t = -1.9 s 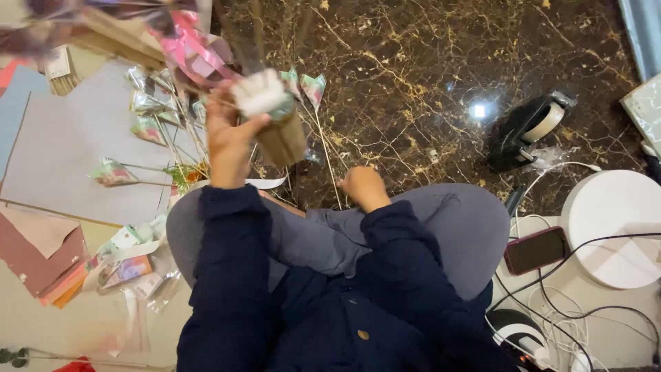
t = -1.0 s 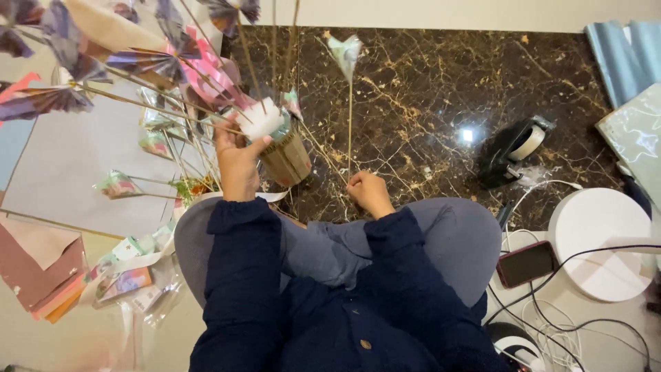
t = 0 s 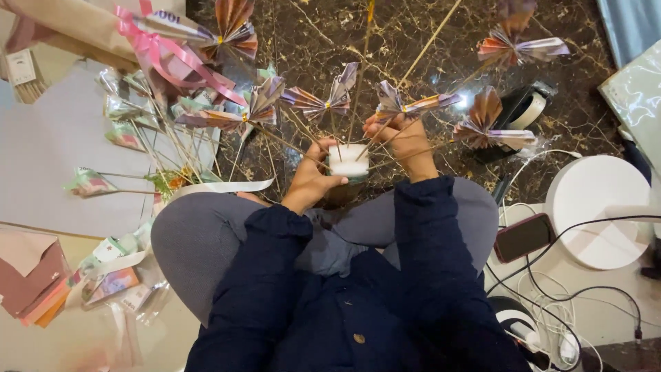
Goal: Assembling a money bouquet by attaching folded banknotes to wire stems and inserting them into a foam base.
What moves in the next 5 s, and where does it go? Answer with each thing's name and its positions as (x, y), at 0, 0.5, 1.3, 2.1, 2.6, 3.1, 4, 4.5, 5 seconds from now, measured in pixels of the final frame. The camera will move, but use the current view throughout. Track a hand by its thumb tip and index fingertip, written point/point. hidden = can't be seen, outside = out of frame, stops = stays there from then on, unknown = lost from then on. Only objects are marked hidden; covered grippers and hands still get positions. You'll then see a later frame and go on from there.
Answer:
foam bouquet base with banknote butterflies: (349, 165) (346, 166) (346, 166) (345, 165) (346, 165) (345, 164) (348, 163) (201, 137) (212, 136)
green folded banknote flower on a stick: (404, 5) outside outside outside (425, 4) (419, 8) (417, 8) hidden hidden
green folded banknote flower on a stick: hidden hidden hidden hidden hidden hidden hidden (272, 80) (334, 11)
left hand: (349, 181)/(337, 143) (348, 181)/(337, 146) (349, 182)/(336, 147) (347, 179)/(334, 146) (347, 178)/(335, 146) (347, 178)/(333, 146) (350, 177)/(334, 145) (215, 151)/(160, 115) (221, 147)/(170, 118)
right hand: (367, 126)/(368, 121) (353, 144)/(358, 140) (360, 132)/(359, 130) (352, 144)/(352, 141) (355, 136)/(355, 134) (353, 138)/(356, 140) (351, 137)/(352, 135) (338, 156)/(340, 151) (335, 140)/(334, 131)

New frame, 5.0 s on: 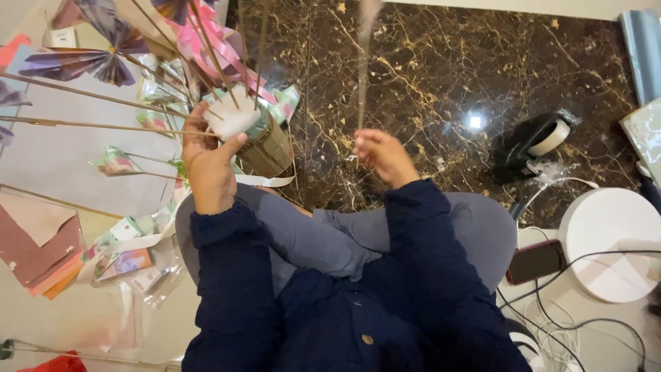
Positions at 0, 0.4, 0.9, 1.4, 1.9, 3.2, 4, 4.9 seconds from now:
foam bouquet base with banknote butterflies: (243, 126) (328, 142) (380, 177) (378, 177) (377, 176) (376, 174) (368, 170) (367, 172)
green folded banknote flower on a stick: hidden hidden (528, 86) (499, 61) (492, 55) (482, 37) (440, 17) (441, 24)
green folded banknote flower on a stick: (369, 16) (483, 29) hidden hidden hidden hidden outside outside
left hand: (250, 136)/(205, 105) (334, 164)/(310, 118) (379, 196)/(375, 157) (376, 195)/(371, 155) (374, 195)/(368, 157) (374, 191)/(368, 157) (344, 138)/(346, 125) (355, 138)/(352, 135)
right hand: (357, 140)/(356, 132) (407, 118)/(408, 111) (385, 139)/(387, 128) (376, 139)/(384, 137) (373, 149)/(373, 143) (380, 124)/(372, 121) (373, 187)/(379, 156) (373, 190)/(378, 161)

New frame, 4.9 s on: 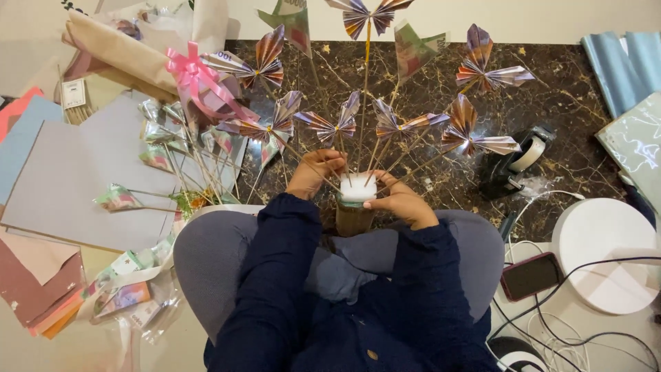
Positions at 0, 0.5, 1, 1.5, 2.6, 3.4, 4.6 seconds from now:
foam bouquet base with banknote butterflies: (357, 192) (359, 192) (358, 191) (357, 188) (358, 189) (360, 189) (368, 176)
green folded banknote flower on a stick: (413, 54) (414, 53) (409, 47) (411, 47) (409, 45) (416, 45) (451, 38)
green folded banknote flower on a stick: (292, 28) (303, 35) (303, 41) (311, 39) (317, 44) (321, 45) (354, 31)
green folded banknote flower on a stick: (279, 135) (279, 135) (279, 135) (279, 135) (279, 135) (279, 135) (260, 117)
left hand: (344, 160)/(341, 157) (348, 164)/(343, 161) (351, 169)/(347, 165) (349, 161)/(345, 156) (352, 165)/(346, 161) (353, 166)/(348, 160) (310, 168)/(311, 163)
right hand: (365, 208)/(368, 180) (364, 208)/(367, 181) (365, 208)/(367, 179) (362, 204)/(368, 175) (364, 204)/(369, 177) (367, 204)/(371, 175) (370, 189)/(380, 161)

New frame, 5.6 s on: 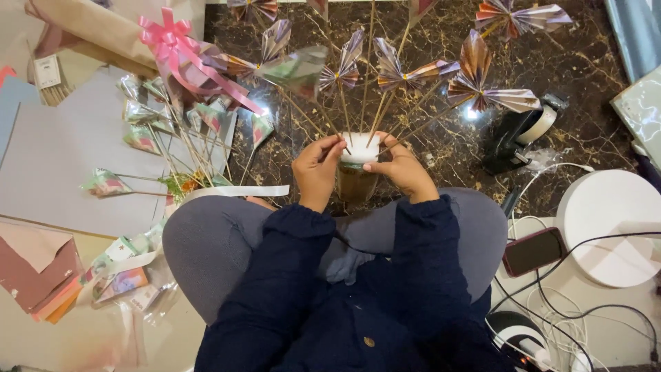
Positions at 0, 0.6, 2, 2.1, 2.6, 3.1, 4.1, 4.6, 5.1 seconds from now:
green folded banknote flower on a stick: (420, 8) (420, 4) (417, 8) (416, 8) (416, 5) outside (447, 4) outside outside
green folded banknote flower on a stick: (319, 7) (313, 2) (317, 8) (319, 7) (314, 4) outside hidden hidden outside
green folded banknote flower on a stick: (297, 72) (303, 81) (324, 95) (353, 74) (367, 35) outside (246, 80) (282, 93) (282, 93)
green folded banknote flower on a stick: (261, 128) (261, 128) (261, 128) (261, 128) (261, 128) (261, 128) (261, 128) (261, 128) (287, 112)
left hand: (343, 141)/(337, 136) (343, 146)/(337, 141) (355, 149)/(350, 145) (360, 144)/(356, 137) (359, 134)/(356, 125) (362, 112)/(358, 104) (302, 153)/(298, 144) (254, 141)/(251, 147) (252, 146)/(253, 154)

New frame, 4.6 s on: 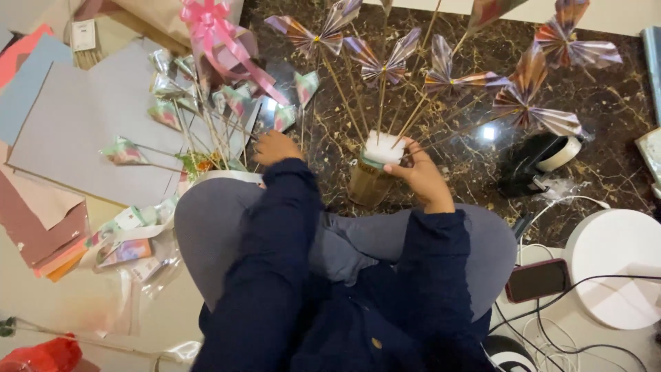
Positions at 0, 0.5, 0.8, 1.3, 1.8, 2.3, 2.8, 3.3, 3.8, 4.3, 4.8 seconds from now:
green folded banknote flower on a stick: (490, 11) (482, 12) (483, 10) (470, 12) (454, 16) (449, 18) (449, 17) (453, 6) (447, 7) (451, 6) outside
green folded banknote flower on a stick: hidden outside outside outside (357, 2) (353, 5) (352, 3) outside outside outside outside
green folded banknote flower on a stick: (284, 118) (312, 107) (291, 28) (161, 4) hidden hidden hidden hidden hidden hidden hidden
left hand: (274, 132)/(271, 138) (271, 137)/(271, 145) (262, 100)/(263, 95) (267, 95)/(263, 84) (394, 65)/(400, 48) (400, 61)/(404, 44) (404, 57)/(407, 40) (397, 52)/(400, 40) (398, 55)/(405, 41) (400, 59)/(404, 49) (391, 119)/(389, 112)

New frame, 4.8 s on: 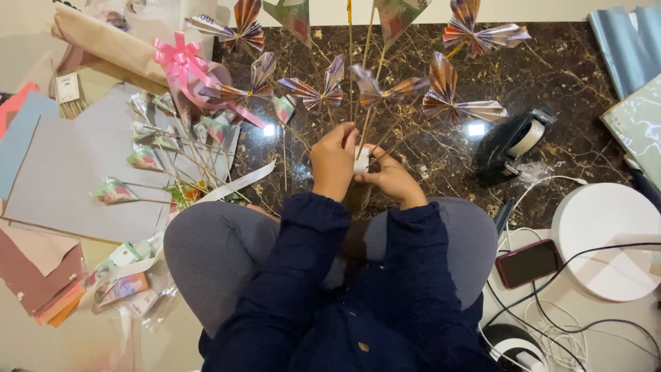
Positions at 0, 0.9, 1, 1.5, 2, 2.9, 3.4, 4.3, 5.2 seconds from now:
foam bouquet base with banknote butterflies: (362, 163) (359, 165) (359, 165) (356, 166) (359, 167) (359, 169) (360, 169) (360, 166) (339, 177)
green folded banknote flower on a stick: (398, 18) (394, 21) (395, 22) (396, 22) (396, 23) (394, 23) (395, 24) (409, 15) (387, 26)
green folded banknote flower on a stick: (293, 18) (290, 22) (290, 22) (290, 23) (287, 25) (290, 26) (292, 27) (310, 15) (290, 28)
green folded banknote flower on a stick: hidden hidden hidden hidden (360, 19) (352, 39) (351, 51) (366, 43) (349, 54)
left hand: (353, 131)/(351, 125) (350, 133)/(347, 129) (349, 134)/(346, 131) (344, 135)/(343, 133) (350, 151)/(348, 147) (352, 135)/(344, 133) (353, 144)/(345, 144) (351, 147)/(345, 139) (322, 175)/(325, 146)

